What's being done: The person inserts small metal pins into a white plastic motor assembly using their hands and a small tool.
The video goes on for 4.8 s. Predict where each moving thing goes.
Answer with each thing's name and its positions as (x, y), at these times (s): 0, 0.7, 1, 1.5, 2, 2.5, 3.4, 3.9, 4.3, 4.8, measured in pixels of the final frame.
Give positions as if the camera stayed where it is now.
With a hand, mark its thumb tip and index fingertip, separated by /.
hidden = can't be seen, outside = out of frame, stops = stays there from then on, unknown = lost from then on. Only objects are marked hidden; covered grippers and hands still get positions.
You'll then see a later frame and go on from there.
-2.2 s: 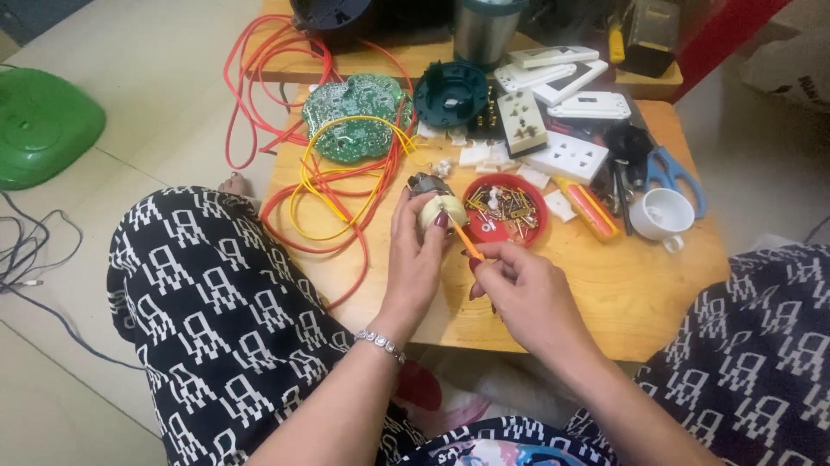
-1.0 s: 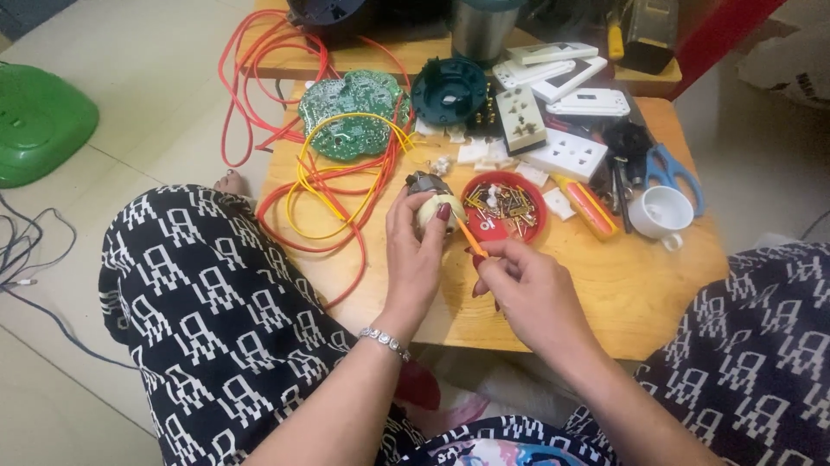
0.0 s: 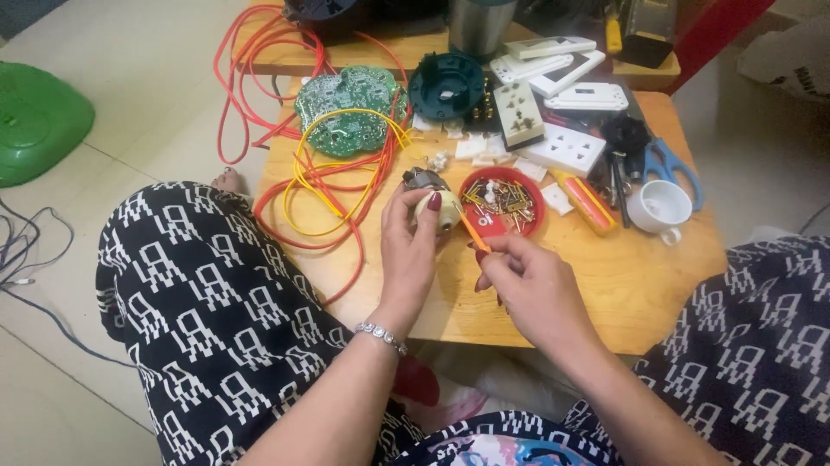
thin orange screwdriver: (481, 245) (470, 245) (470, 248) (470, 246) (469, 241) (480, 259) (465, 242) (464, 237) (469, 246) (467, 239)
right hand: (490, 268)/(478, 252) (481, 271)/(470, 253) (480, 269)/(468, 256) (479, 267)/(466, 254) (486, 255)/(465, 251) (484, 247)/(464, 245) (468, 262)/(458, 260) (478, 251)/(465, 238) (466, 264)/(468, 247) (480, 249)/(462, 250)

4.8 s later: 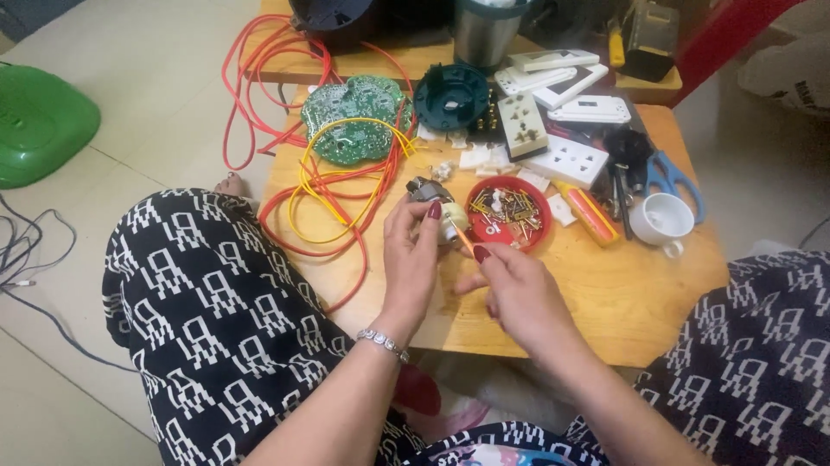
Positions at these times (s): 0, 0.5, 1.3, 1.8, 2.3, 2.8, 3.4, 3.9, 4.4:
thin orange screwdriver: (471, 249) (486, 277) (473, 253) (490, 275) (473, 250) (465, 245) (466, 244) (470, 243) (474, 240)
left hand: (433, 205)/(437, 207) (434, 205)/(439, 207) (432, 207)/(439, 208) (433, 208)/(438, 208) (432, 208)/(437, 209) (429, 208)/(434, 211) (433, 208)/(438, 205) (453, 234)/(440, 203) (454, 223)/(442, 203)
right hand: (483, 259)/(466, 260) (480, 255)/(457, 255) (481, 267)/(476, 257) (480, 257)/(468, 255) (485, 266)/(469, 240) (479, 262)/(466, 249) (460, 257)/(468, 238) (476, 260)/(466, 234) (485, 253)/(478, 267)

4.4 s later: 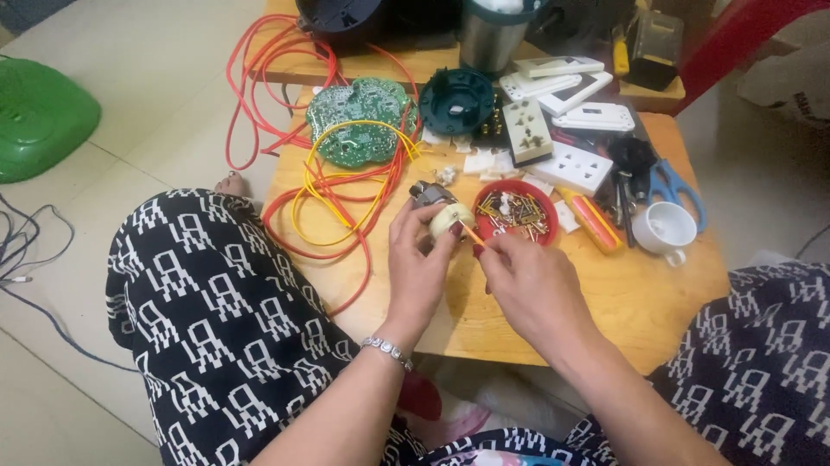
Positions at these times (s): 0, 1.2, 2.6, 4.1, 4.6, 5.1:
thin orange screwdriver: (479, 242) (472, 242) (478, 242) (511, 246) (491, 260) (490, 221)
left hand: (459, 225)/(446, 205) (455, 225)/(443, 205) (457, 223)/(445, 201) (432, 212)/(418, 201) (434, 213)/(420, 203) (441, 211)/(428, 189)
right hand: (490, 255)/(482, 270) (481, 258)/(469, 256) (482, 254)/(482, 251) (490, 243)/(483, 243) (477, 232)/(468, 231) (474, 221)/(472, 227)

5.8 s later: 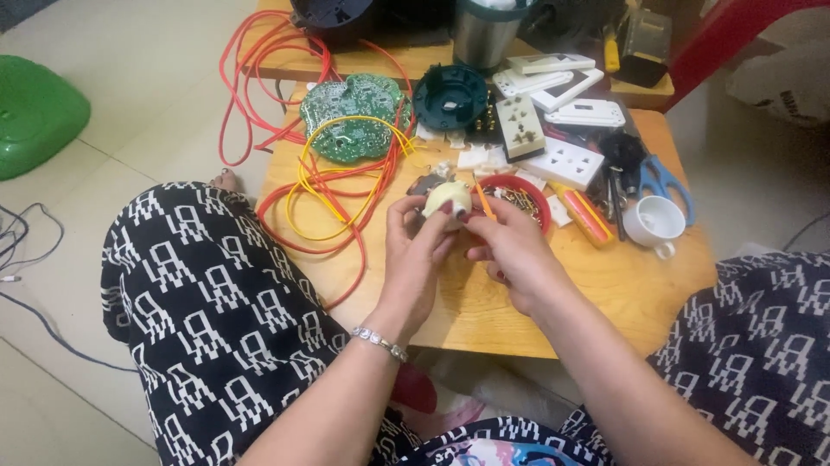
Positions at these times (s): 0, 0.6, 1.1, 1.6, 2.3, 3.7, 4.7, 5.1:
thin orange screwdriver: (489, 212) (480, 228) (491, 228) (493, 238) (491, 238) (491, 239) (488, 234) (502, 256)
left hand: (454, 205)/(425, 192) (458, 205)/(419, 176) (462, 210)/(420, 177) (467, 231)/(435, 189) stops
right hand: (470, 220)/(473, 202) (458, 232)/(461, 199) (492, 247)/(481, 210) (502, 255)/(488, 227) (501, 253)/(488, 228) (507, 258)/(494, 236) (504, 258)/(494, 239) (497, 265)/(493, 246)

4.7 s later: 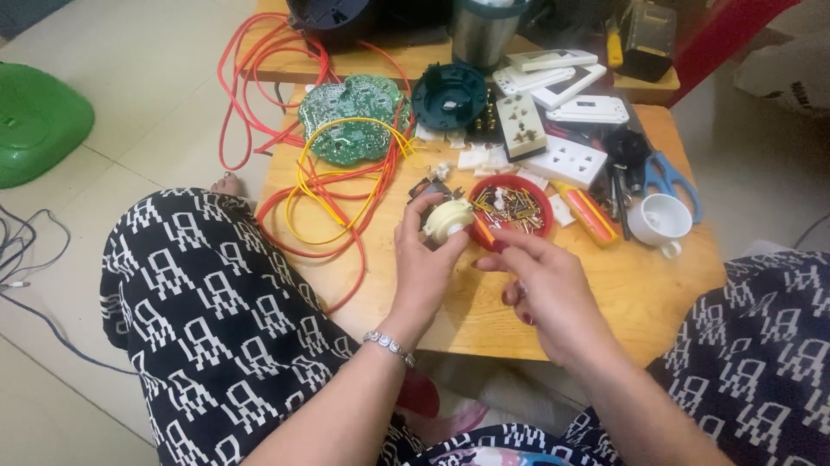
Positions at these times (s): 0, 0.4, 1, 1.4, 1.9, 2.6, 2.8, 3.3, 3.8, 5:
thin orange screwdriver: (489, 237) (504, 259) (499, 247) (507, 263) (512, 267) (484, 233) (508, 257) (509, 267) (499, 245) (491, 236)
right hand: (505, 261)/(495, 242) (499, 268)/(495, 248) (507, 265)/(502, 255) (510, 250)/(493, 252) (502, 243)/(494, 246) (493, 250)/(492, 245) (502, 262)/(494, 242) (504, 250)/(493, 247) stops

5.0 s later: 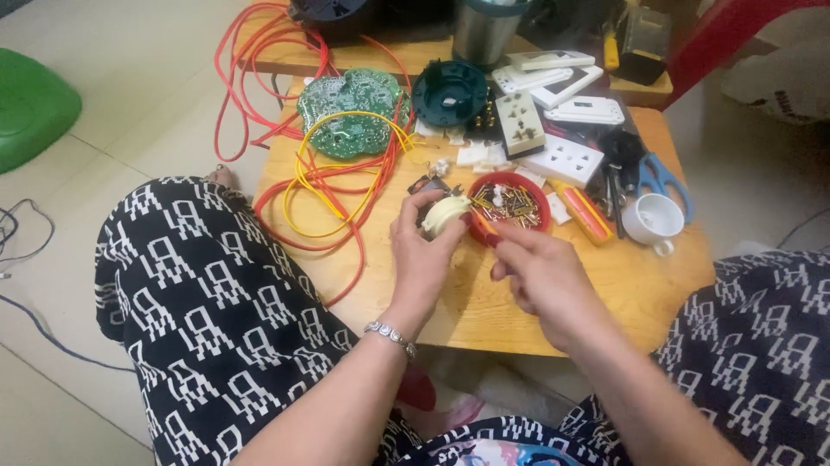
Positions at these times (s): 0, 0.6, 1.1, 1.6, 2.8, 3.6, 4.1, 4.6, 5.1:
small motor with cream plastic housing: (441, 210) (441, 209) (437, 212) (439, 212) (458, 209) (461, 214) (463, 217) (457, 227) (457, 230)
thin orange screwdriver: (489, 229) (486, 229) (483, 231) (482, 228) (502, 273) (506, 259) (502, 261) (503, 260) (497, 238)
left hand: (463, 222)/(438, 191) (464, 222)/(439, 192) (459, 226)/(436, 194) (461, 228)/(436, 196) (485, 211)/(427, 181) (493, 224)/(441, 191) (481, 232)/(466, 210) (493, 245)/(432, 205) (480, 261)/(438, 186)
right hand: (502, 246)/(487, 231) (504, 245)/(484, 238) (493, 247)/(480, 251) (495, 252)/(475, 260) (486, 221)/(480, 243) (495, 219)/(495, 244) (494, 208)/(482, 236) (483, 217)/(491, 244) (458, 249)/(465, 247)

